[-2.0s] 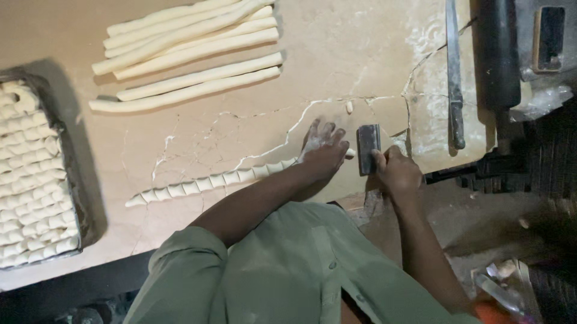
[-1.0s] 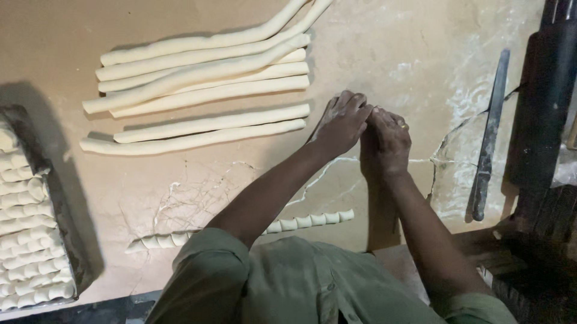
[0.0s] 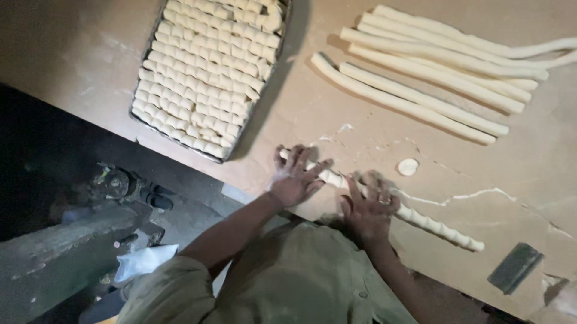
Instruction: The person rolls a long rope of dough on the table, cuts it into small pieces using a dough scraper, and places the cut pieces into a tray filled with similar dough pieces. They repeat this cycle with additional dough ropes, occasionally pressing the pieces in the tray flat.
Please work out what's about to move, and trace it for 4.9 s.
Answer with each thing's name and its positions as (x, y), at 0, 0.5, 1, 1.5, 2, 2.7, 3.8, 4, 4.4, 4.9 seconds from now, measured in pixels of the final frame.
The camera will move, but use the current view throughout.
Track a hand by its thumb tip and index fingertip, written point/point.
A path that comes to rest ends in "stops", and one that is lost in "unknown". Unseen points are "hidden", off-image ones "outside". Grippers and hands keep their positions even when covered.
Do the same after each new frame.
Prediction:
small dough piece: (408, 167) (408, 167) (408, 167) (408, 167) (408, 167) (408, 167) (276, 4) outside hidden hidden
segmented dough rope: (352, 185) (221, 16) outside hidden hidden hidden hidden hidden hidden hidden
short row of dough pieces: hidden (443, 230) (443, 230) (443, 230) (446, 234) (260, 29) (263, 10) (259, 8) hidden hidden
long dough rope: (399, 104) (399, 104) (399, 104) (399, 104) (399, 104) (399, 104) (399, 104) (399, 104) (394, 101) (390, 153)
left hand: (321, 185)/(329, 163) (279, 77)/(288, 60) (229, 32)/(230, 3) (303, 114)/(310, 81) (419, 246)/(443, 227) (260, 51)/(264, 20) (260, 45)/(261, 11) (259, 48)/(258, 15) (276, 45)/(273, 9) (330, 136)/(327, 107)
right hand: (344, 200)/(352, 178) (308, 96)/(316, 78) (262, 43)/(275, 12) (305, 154)/(309, 139) (455, 247)/(462, 231) (281, 55)/(280, 29) (292, 22)/(292, 11) (286, 3)/outside (377, 100)/(392, 87) (386, 207)/(395, 191)

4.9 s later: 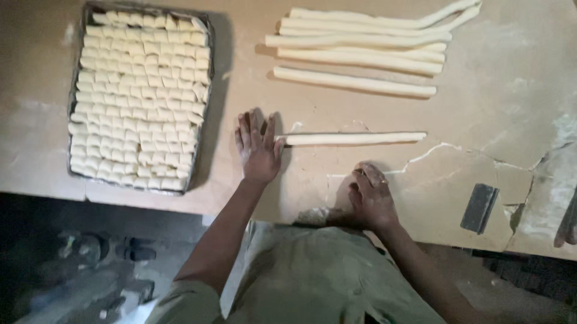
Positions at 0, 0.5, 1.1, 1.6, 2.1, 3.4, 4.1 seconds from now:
metal dough scraper: (480, 208) (480, 208) (480, 208) (480, 208) (480, 208) (396, 190) (272, 169)
long dough rope: (338, 139) (338, 159) (341, 197) (343, 165) (351, 170) (345, 185) (327, 184)
left hand: (282, 139)/(271, 112) (310, 152)/(310, 126) (305, 227)/(314, 200) (292, 154)/(303, 130) (279, 154)/(272, 131) (271, 171)/(271, 160) (261, 176)/(261, 156)
right hand: (352, 188)/(355, 172) (332, 156)/(336, 128) (321, 214)/(339, 194) (354, 143)/(374, 121) (369, 162)/(387, 144) (386, 204)/(403, 197) (282, 189)/(289, 158)

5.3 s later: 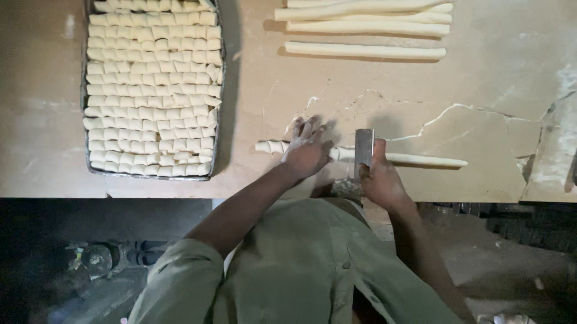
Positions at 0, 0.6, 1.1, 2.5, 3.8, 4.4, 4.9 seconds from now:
metal dough scraper: (363, 152) (388, 157) (418, 164) (478, 164) hidden hidden (488, 150)
long dough rope: (353, 154) (363, 156) (342, 151) (345, 156) (202, 35) (167, 13) hidden
left hand: (333, 162)/(335, 141) (361, 166)/(362, 143) (383, 169)/(382, 148) (433, 179)/(436, 159) (192, 54)/(193, 26) (147, 26)/outside (331, 156)/(333, 127)
right hand: (358, 163)/(366, 142) (385, 175)/(400, 150) (411, 173)/(423, 157) (459, 174)/(478, 174) (235, 56)/(226, 35) (202, 39)/(216, 6) (343, 174)/(345, 163)

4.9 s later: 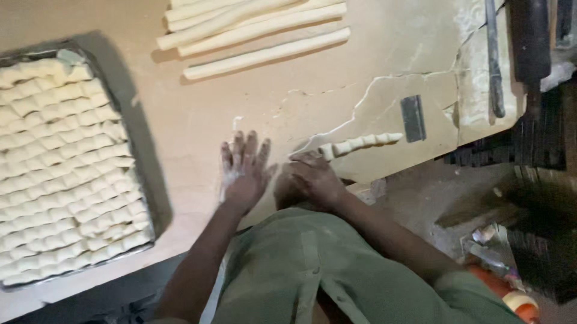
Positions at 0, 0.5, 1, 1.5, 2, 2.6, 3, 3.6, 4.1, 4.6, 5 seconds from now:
short row of dough pieces: (361, 143) (347, 144) (146, 116) outside hidden hidden hidden hidden hidden hidden hidden
long dough rope: (268, 55) (268, 55) (268, 55) (268, 55) (285, 93) (291, 157) (280, 110) (299, 156) (303, 160) (283, 120) (299, 156)
left hand: (275, 165)/(266, 136) (333, 162)/(338, 138) (155, 134)/(139, 114) outside (300, 100)/(296, 61) (347, 193)/(343, 163) (288, 77)/(271, 47) (298, 162)/(290, 135) (282, 191)/(279, 162) (213, 113)/(197, 88) (242, 200)/(223, 178)
right hand: (293, 178)/(291, 167) (362, 146)/(351, 134) (175, 119)/(157, 108) (140, 24)/(138, 2) (374, 130)/(395, 107) (344, 178)/(345, 148) (304, 50)/(311, 13) (296, 156)/(295, 129) (326, 169)/(327, 143) (335, 72)/(349, 45) (357, 159)/(361, 129)

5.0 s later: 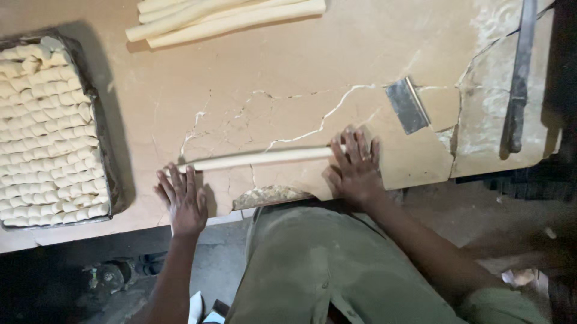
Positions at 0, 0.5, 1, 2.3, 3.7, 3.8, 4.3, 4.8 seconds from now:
metal dough scraper: (408, 104) (413, 91) (207, 189) (237, 158) (317, 157) (334, 159) (356, 160) (389, 139)
long dough rope: (270, 157) (269, 159) (270, 157) (276, 155) (262, 151) (262, 151) (262, 152) (258, 154)
left hand: (203, 190)/(188, 166) (261, 173)/(257, 152) (185, 176)/(179, 160) (235, 170)/(234, 148) (305, 163)/(305, 143) (308, 163)/(306, 141) (330, 161)/(328, 143) (349, 170)/(354, 131)
right hand: (326, 170)/(333, 139) (398, 96)/(435, 84) (221, 187)/(226, 173) (260, 170)/(262, 139) (322, 166)/(333, 148) (330, 166)/(343, 145) (354, 168)/(366, 149) (390, 147)/(405, 148)

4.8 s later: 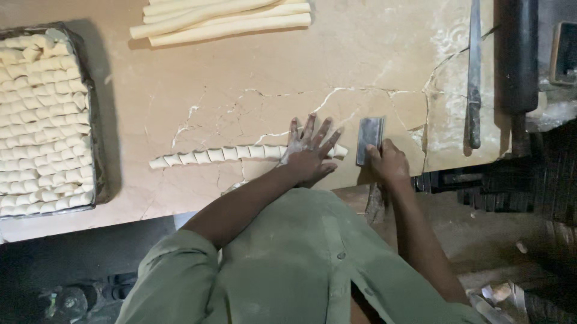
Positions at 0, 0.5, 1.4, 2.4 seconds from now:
long dough rope: (249, 152) (253, 150) (81, 88) hidden
left hand: (335, 167)/(339, 131) (224, 142)/(209, 120) (80, 110)/(71, 85) (133, 120)/(117, 92)
right hand: (371, 148)/(384, 150) (327, 157)/(325, 143) (98, 105)/(88, 85) (162, 136)/(157, 121)

